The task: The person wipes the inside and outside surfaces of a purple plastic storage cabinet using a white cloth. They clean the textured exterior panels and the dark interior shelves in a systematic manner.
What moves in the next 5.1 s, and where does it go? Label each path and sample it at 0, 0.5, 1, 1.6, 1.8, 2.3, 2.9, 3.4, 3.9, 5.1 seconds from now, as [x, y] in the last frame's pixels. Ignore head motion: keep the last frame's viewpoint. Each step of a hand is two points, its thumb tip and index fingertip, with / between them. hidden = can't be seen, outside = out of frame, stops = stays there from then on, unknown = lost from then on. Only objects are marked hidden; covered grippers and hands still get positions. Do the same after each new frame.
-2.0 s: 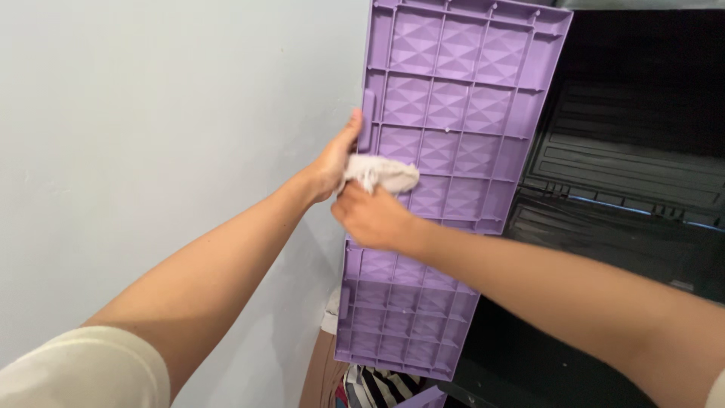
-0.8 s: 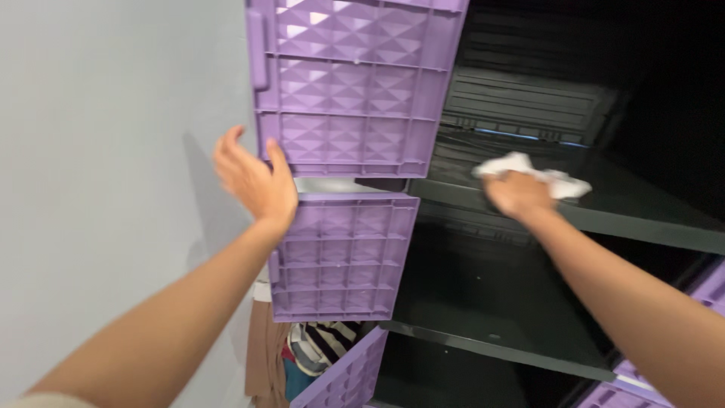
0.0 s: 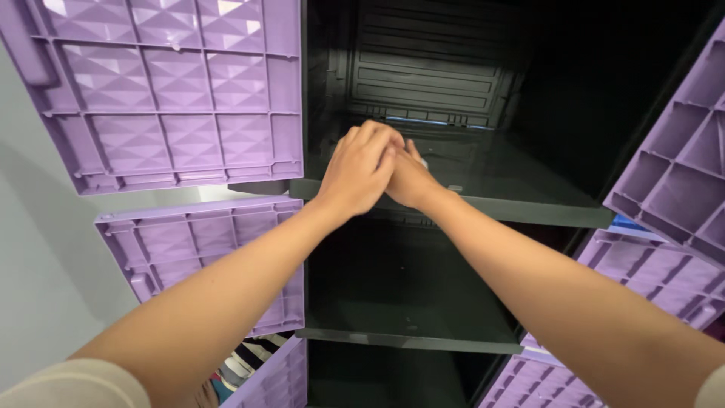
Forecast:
white cloth: [421, 162] [415, 155] [420, 152] [598, 176] [634, 173] outside outside [691, 129] [656, 155] [724, 103]
purple cabinet door with diagonal ribs: [685, 153] [685, 153] [685, 153] [685, 153] [685, 153] outside outside outside outside outside
left hand: [386, 156]/[390, 150] [436, 168]/[421, 165] [440, 163]/[420, 149] [621, 201]/[604, 188] [641, 169]/[622, 184] outside outside [710, 162]/[695, 114] [682, 161]/[681, 130] [717, 82]/outside
right hand: [373, 169]/[366, 159] [491, 167]/[500, 156] [544, 153]/[560, 130] [647, 189]/[641, 181] [694, 229]/[683, 228] outside outside/[719, 250] outside/[714, 241] outside/[706, 240] [706, 236]/[695, 239]

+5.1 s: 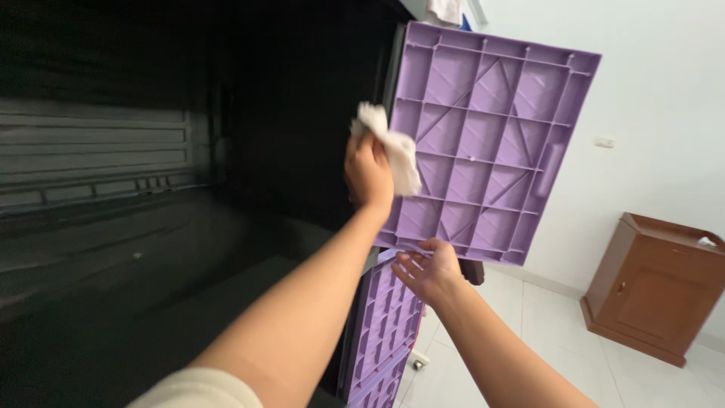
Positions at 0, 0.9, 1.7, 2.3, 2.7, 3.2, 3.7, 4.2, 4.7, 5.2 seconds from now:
white cloth: [387, 147] [383, 141] [380, 217] [385, 186] [392, 199] [445, 201] [442, 199] [444, 206] [460, 217] [474, 219]
purple cabinet door with diagonal ribs: [478, 150] [474, 147] [475, 152] [479, 145] [475, 149] [481, 148] [466, 152] [464, 156] stops
left hand: [378, 132]/[376, 120] [377, 136]/[374, 125] [373, 210]/[367, 205] [392, 187]/[380, 175] [399, 200]/[394, 191] [436, 202]/[429, 191] [433, 205]/[431, 196] [432, 218]/[438, 197] [453, 218]/[463, 199] [472, 224]/[479, 205]
right hand: [421, 244]/[415, 248] [421, 238]/[412, 244] [484, 243]/[463, 239] [487, 238]/[471, 239] [489, 238]/[474, 240] [502, 235]/[490, 236] [507, 232]/[517, 223] [464, 234]/[505, 182] [480, 236]/[516, 191] [523, 222]/[553, 181]

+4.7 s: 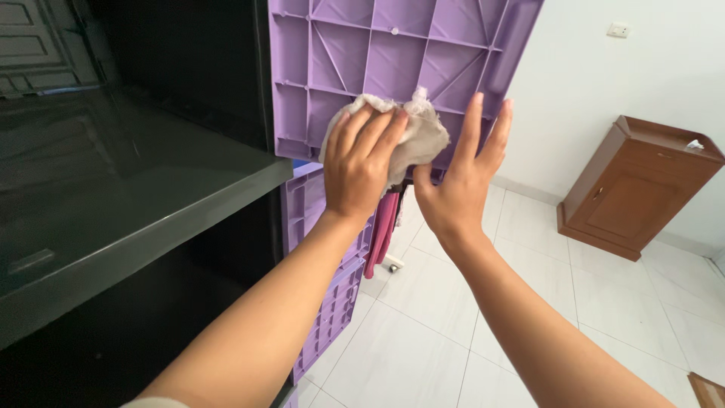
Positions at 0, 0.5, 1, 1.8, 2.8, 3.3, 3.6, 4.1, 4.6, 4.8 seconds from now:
white cloth: [399, 136] [419, 139] [445, 140] [491, 55] [494, 10] [483, 15] [495, 9] outside outside outside
purple cabinet door with diagonal ribs: [397, 43] [406, 46] [412, 37] [419, 50] [417, 58] [411, 58] [420, 59] [425, 36] [420, 33] [421, 24]
left hand: [390, 137]/[402, 110] [417, 146]/[425, 118] [465, 171]/[464, 139] [449, 150]/[432, 99] unknown
right hand: [425, 161]/[474, 97] [483, 143]/[528, 81] [509, 119]/[500, 108] [532, 9]/outside outside outside [511, 17]/outside outside outside outside

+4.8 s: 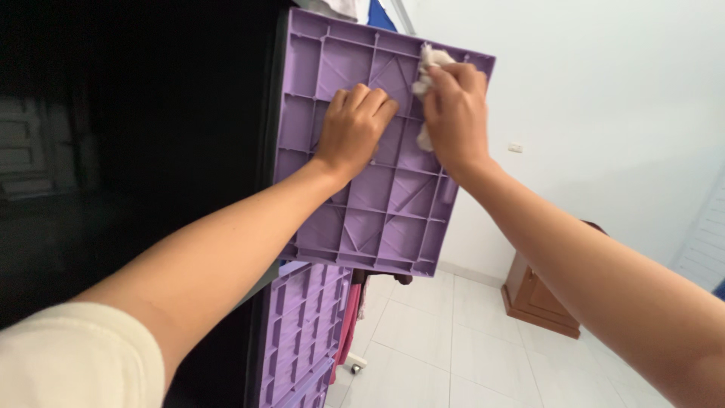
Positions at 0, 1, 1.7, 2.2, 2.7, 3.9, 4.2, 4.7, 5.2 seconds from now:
white cloth: [431, 82] [461, 132] [399, 80] [338, 67] [323, 95] [386, 149] [374, 173] [363, 209] [333, 235]
purple cabinet door with diagonal ribs: [376, 145] [375, 146] [389, 152] [382, 155] [347, 152] [374, 152] [374, 149] [366, 147] [362, 145]
left hand: [381, 114]/[393, 108] [378, 111]/[394, 107] [382, 119]/[400, 103] [336, 99]/[341, 95] [302, 108]/[300, 71] [304, 109]/[295, 70] [304, 108]/[297, 69] [302, 108]/[297, 66] [294, 107]/[292, 63]
right hand: [430, 94]/[427, 77] [465, 129]/[470, 117] [415, 84]/[403, 74] [354, 80]/[348, 70] [326, 93]/[321, 76] [393, 152]/[396, 141] [380, 192]/[380, 179] [368, 210]/[371, 196] [343, 239]/[343, 230]

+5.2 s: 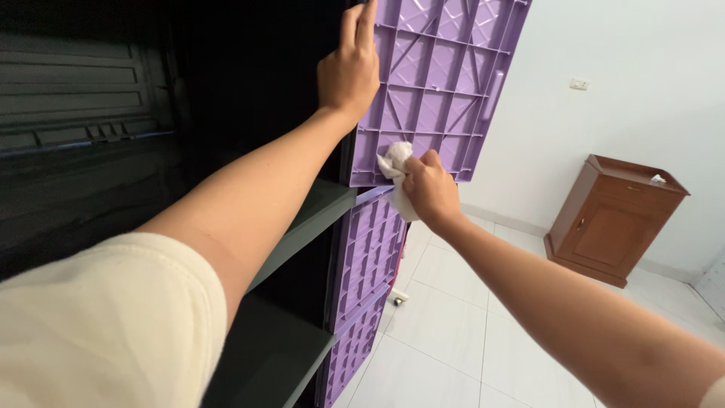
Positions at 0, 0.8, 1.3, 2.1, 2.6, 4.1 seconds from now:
white cloth: [398, 172] [463, 167] [451, 148] [443, 166] [451, 132] [428, 136]
purple cabinet door with diagonal ribs: [431, 82] [420, 79] [417, 71] [383, 75] [432, 78] [450, 78]
left hand: [366, 43]/outside [355, 54]/[358, 15] [362, 92]/[361, 53] [369, 161]/[378, 150] [409, 167]/[419, 153] [408, 171]/[414, 165]
right hand: [407, 176]/[406, 168] [462, 177]/[470, 169] [459, 155]/[467, 145] [458, 160]/[450, 165] [456, 150]/[459, 138] [427, 149]/[429, 141]

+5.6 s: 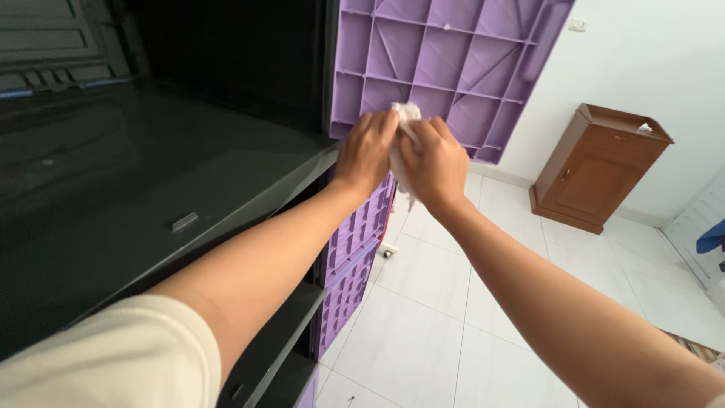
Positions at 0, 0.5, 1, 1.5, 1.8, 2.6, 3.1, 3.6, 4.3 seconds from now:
white cloth: [404, 136] [393, 109] [380, 106] [356, 99] [362, 125] [352, 179] [371, 149] [382, 151] [404, 155]
left hand: [383, 134]/[394, 116] [369, 135]/[377, 127] [368, 132]/[374, 123] [342, 103]/[323, 92] [344, 87]/[323, 74] [337, 99]/[323, 80] [336, 104]/[321, 77] stops
right hand: [410, 132]/[416, 122] [392, 132]/[389, 120] [389, 127]/[383, 118] [354, 130]/[353, 115] [345, 150]/[347, 132] [335, 144]/[346, 146] [377, 148]/[380, 137] [381, 145]/[387, 140] [407, 150]/[415, 141]

